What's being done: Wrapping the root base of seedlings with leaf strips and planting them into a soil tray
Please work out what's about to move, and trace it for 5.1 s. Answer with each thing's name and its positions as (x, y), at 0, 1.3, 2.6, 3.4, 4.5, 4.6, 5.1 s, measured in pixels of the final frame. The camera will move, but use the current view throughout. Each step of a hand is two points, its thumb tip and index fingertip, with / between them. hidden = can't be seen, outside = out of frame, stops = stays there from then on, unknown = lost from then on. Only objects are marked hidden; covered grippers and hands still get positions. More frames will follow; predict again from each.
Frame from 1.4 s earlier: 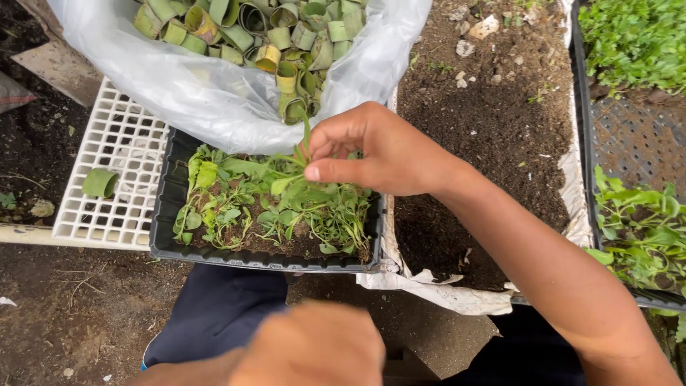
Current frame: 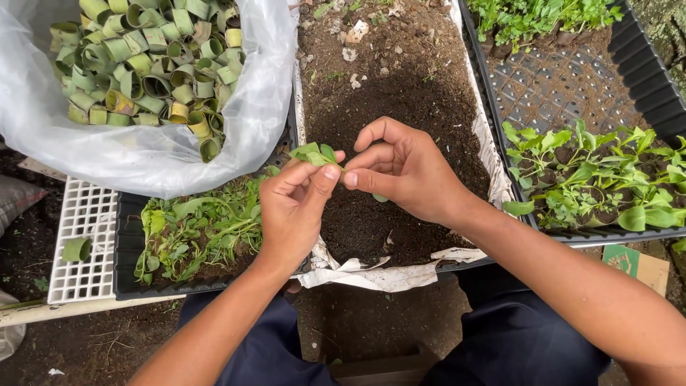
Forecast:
broad-leaved seedling: (315, 154) (342, 157) (341, 153) (336, 152) (338, 155) (338, 158) (333, 164)
rolled green leaf ring: (379, 196) (354, 192) (345, 175) stops
left hand: (338, 165)/(348, 163) (340, 163)/(335, 186) (333, 160)/(337, 173) (329, 161)/(335, 166) (331, 162)/(336, 164) (331, 164)/(336, 164) (328, 167)/(338, 159)
right hand: (349, 180)/(352, 152) (359, 204)/(360, 186) (366, 226)/(367, 190) (359, 176)/(346, 134) (381, 196)/(348, 173) (382, 196)/(349, 174) (366, 180)/(349, 154)

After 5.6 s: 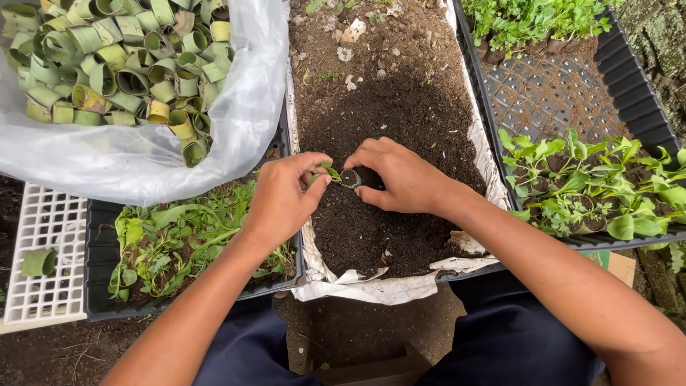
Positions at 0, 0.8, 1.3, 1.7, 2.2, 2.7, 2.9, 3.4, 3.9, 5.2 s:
broad-leaved seedling: (329, 172) (327, 148) (318, 141) (351, 154) (355, 158) (359, 166) (359, 168) (355, 169) (354, 175) (513, 64)
rolled green leaf ring: (349, 179) (354, 169) (338, 164) (363, 177) (364, 179) (359, 182) (360, 184) (358, 183) (360, 187) (510, 86)
left hand: (322, 178)/(329, 161) (346, 179)/(344, 164) (338, 174)/(333, 154) (364, 190)/(360, 167) (365, 193)/(357, 167) (363, 196)/(358, 172) (361, 191)/(358, 169) (357, 189)/(361, 170) (358, 190)/(364, 169) (352, 192)/(354, 164)
right hand: (360, 190)/(348, 171) (358, 185)/(351, 156) (367, 234)/(353, 212) (382, 183)/(365, 164) (379, 175)/(371, 161) (365, 180)/(364, 172) (360, 182)/(359, 172) (362, 191)/(358, 173) (361, 192)/(355, 176) (504, 104)/(504, 90)

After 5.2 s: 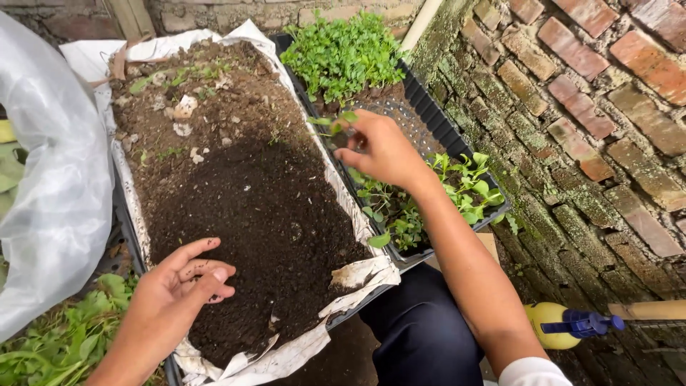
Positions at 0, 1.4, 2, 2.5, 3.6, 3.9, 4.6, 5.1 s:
rolled green leaf ring: hidden hidden hidden (224, 268) (201, 291) stops
left hand: (218, 274)/(218, 242) (148, 248)/(122, 196) outside (209, 287)/(203, 306) outside outside outside outside/(42, 380)
right hand: (339, 155)/(336, 145) (251, 266)/(231, 255) (263, 269)/(251, 257) (218, 296)/(204, 267) (217, 279)/(203, 251) (225, 277)/(208, 257) (223, 281)/(205, 259) (231, 279)/(215, 260)

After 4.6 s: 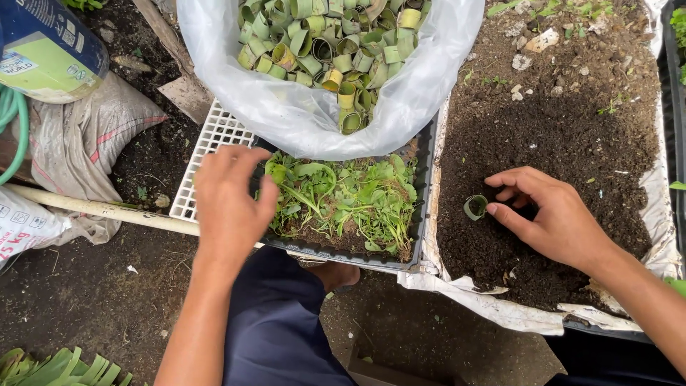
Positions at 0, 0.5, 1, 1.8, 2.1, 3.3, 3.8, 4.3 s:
seedling with a long narrow leaf: (311, 169) (311, 169) (311, 169) (279, 177) (256, 157) (349, 230) (349, 230) hidden
left hand: (268, 177)/(268, 155) (352, 198)/(354, 195) (292, 188)/(297, 188) (255, 178)/(259, 172) (239, 158)/(244, 152) (262, 204)/(267, 188) (253, 169)/(255, 161) (434, 224)/(443, 224)
right hand: (493, 210)/(486, 184) (500, 213)/(493, 189) (496, 214)/(489, 192) (498, 216)/(490, 197) (498, 216)/(489, 199) (507, 227)/(496, 208) (523, 228)/(510, 208) (481, 239)/(476, 216)

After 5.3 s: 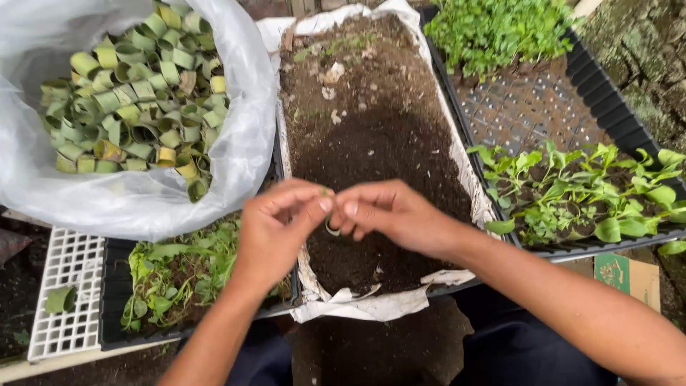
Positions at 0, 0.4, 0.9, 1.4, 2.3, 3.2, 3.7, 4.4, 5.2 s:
small thin seedling: (328, 194) (331, 211) (329, 208) (342, 212) (332, 209) stops
left hand: (331, 197)/(334, 194) (319, 208)/(330, 206) (317, 208)/(323, 208) (329, 212)/(333, 214) (320, 216)/(327, 219) (321, 208)/(328, 210) stops
right hand: (344, 208)/(324, 207) (389, 226)/(396, 209) (376, 244)/(392, 216) (377, 246)/(388, 218) (340, 229)/(331, 201) (344, 220)/(336, 201) (358, 216)/(350, 208) (348, 220)/(339, 210) (359, 240)/(335, 207)

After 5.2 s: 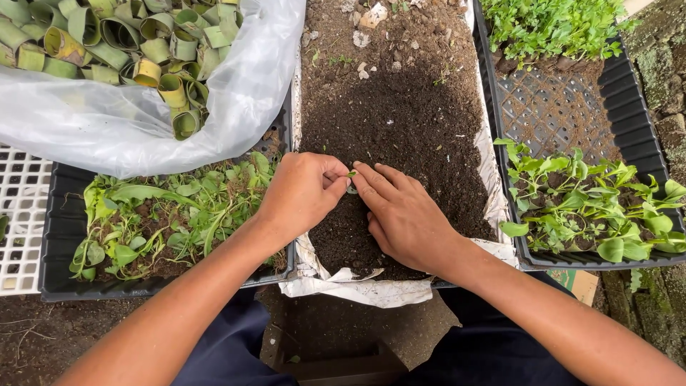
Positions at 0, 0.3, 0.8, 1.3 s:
rolled green leaf ring: (352, 188) (352, 188) (352, 188) (363, 173)
left hand: (343, 179)/(349, 180) (344, 182)/(348, 185) (344, 185)/(350, 186) (356, 197)/(351, 152)
right hand: (375, 217)/(354, 175) (376, 219)/(352, 176) (367, 198)/(353, 167) (368, 190)/(363, 163)

